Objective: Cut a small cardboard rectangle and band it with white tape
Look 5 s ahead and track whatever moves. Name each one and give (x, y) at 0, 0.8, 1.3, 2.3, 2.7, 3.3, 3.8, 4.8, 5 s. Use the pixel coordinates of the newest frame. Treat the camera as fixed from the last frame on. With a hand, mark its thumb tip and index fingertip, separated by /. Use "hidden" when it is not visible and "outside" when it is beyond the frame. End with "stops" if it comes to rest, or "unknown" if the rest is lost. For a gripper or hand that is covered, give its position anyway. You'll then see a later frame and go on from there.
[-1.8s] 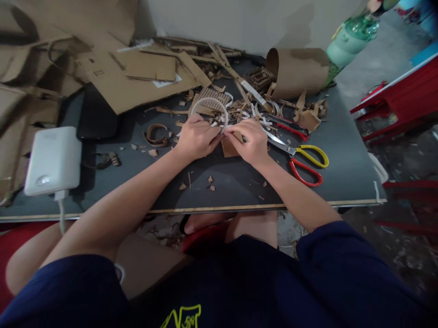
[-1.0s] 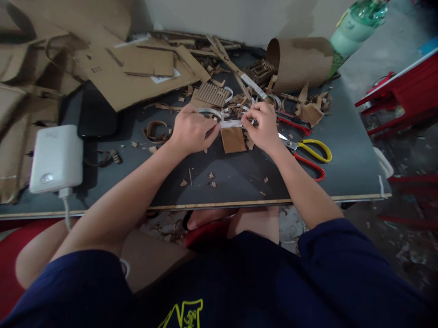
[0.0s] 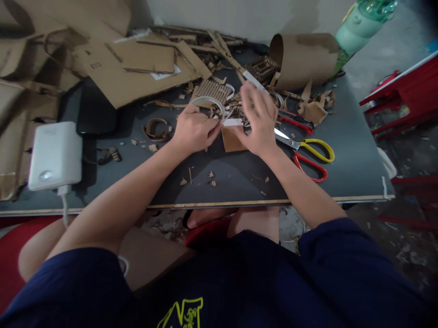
white tape roll: (207, 110) (211, 113) (199, 96) (187, 105) stops
white tape strip: (233, 122) (237, 113) (239, 107) (235, 116) (232, 122) stops
left hand: (221, 126)/(212, 132) (226, 129)/(217, 137) (214, 121)/(212, 121) (225, 121)/(219, 133) (222, 123)/(217, 131) (228, 145)/(226, 122) (227, 145)/(224, 127) stops
right hand: (228, 126)/(230, 99) (229, 125)/(230, 130) (251, 107)/(247, 108) (260, 104)/(257, 96) (240, 113)/(243, 124) (234, 116)/(241, 127) (239, 120)/(241, 129) stops

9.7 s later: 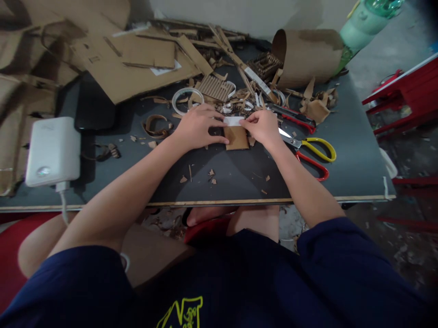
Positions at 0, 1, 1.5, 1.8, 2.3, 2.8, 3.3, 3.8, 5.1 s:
white tape roll: (188, 101) (188, 101) (188, 101) (188, 101) (188, 101) (190, 101) (211, 101) (214, 116) (213, 104)
left hand: (228, 140)/(229, 128) (228, 136)/(227, 126) (227, 136)/(225, 125) (227, 135)/(225, 125) (227, 136)/(224, 126) (196, 116)/(193, 112) (215, 108)/(211, 106) (233, 126)/(231, 120) (223, 121)/(218, 122)
right hand: (238, 122)/(244, 127) (246, 119)/(253, 125) (250, 121)/(251, 126) (247, 122)/(250, 126) (247, 122)/(251, 126) (231, 135)/(239, 136) (237, 119)/(236, 120) (234, 120)/(230, 110) (268, 105)/(266, 94)

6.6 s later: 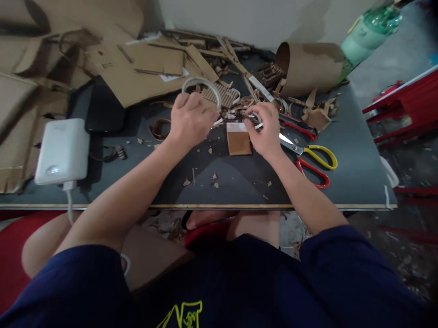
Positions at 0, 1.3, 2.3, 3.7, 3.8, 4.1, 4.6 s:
white tape roll: (201, 96) hidden (190, 108) stops
white tape strip: (233, 111) (234, 108) (236, 130) stops
left hand: (220, 118)/(214, 119) (222, 110)/(218, 113) (226, 128)/(221, 132) stops
right hand: (247, 119)/(246, 116) (245, 122)/(253, 102) (249, 128)/(252, 135) stops

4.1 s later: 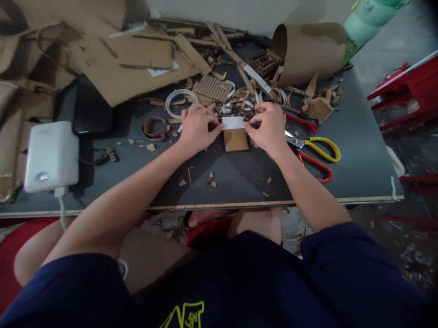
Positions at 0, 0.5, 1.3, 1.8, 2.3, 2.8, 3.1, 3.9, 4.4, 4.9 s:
small cardboard rectangle: (235, 138) (235, 137) (235, 137) (236, 137) (234, 130) (235, 128) (233, 129) (230, 128) (236, 125) (226, 125)
white tape strip: (233, 121) (233, 122) (233, 123) (233, 122) (227, 112) (228, 112) (227, 115) (224, 109) (231, 108) (229, 106)
left hand: (222, 125)/(216, 130) (222, 125)/(215, 128) (221, 124)/(215, 131) (218, 124)/(212, 128) (228, 121)/(219, 114) (226, 124)/(222, 113) (227, 123)/(222, 118) (226, 117)/(219, 115) (230, 130)/(226, 117) (221, 120)/(217, 119)
right hand: (246, 123)/(248, 129) (245, 124)/(247, 130) (244, 124)/(246, 129) (244, 124)/(248, 128) (241, 116)/(244, 119) (250, 107)/(246, 114) (248, 104)/(248, 116) (243, 110)/(242, 110) (246, 108)/(245, 112) (238, 117)/(242, 121)

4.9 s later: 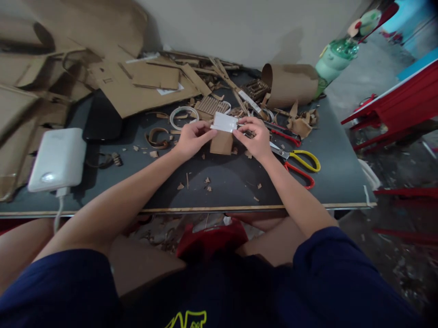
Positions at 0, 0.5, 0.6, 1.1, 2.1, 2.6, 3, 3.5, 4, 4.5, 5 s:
small cardboard rectangle: (222, 137) (225, 136) (224, 133) (225, 134) (225, 133) (223, 133) (225, 143) (226, 144) (226, 145) (225, 142) (226, 146)
scissors with red and yellow handles: (290, 159) (290, 159) (290, 159) (288, 156) (310, 124) (274, 144) (250, 156) (251, 156) (250, 156) (249, 155) (248, 160)
white tape strip: (225, 122) (221, 122) (218, 120) (215, 119) (215, 120) (214, 120) (217, 129) (218, 130) (218, 131) (217, 128) (218, 132)
left hand: (218, 133)/(215, 132) (221, 134)/(214, 128) (219, 132)/(213, 126) (218, 133)/(212, 123) (217, 128)/(213, 125) (215, 127)/(212, 127) (221, 136)/(215, 140) (220, 137)/(215, 141) (221, 137)/(214, 141) (218, 136)/(213, 139) (220, 140)/(215, 143)
right hand: (232, 131)/(236, 134) (236, 132)/(234, 129) (234, 134)/(232, 123) (292, 163)/(298, 160) (320, 127)/(289, 142) unknown

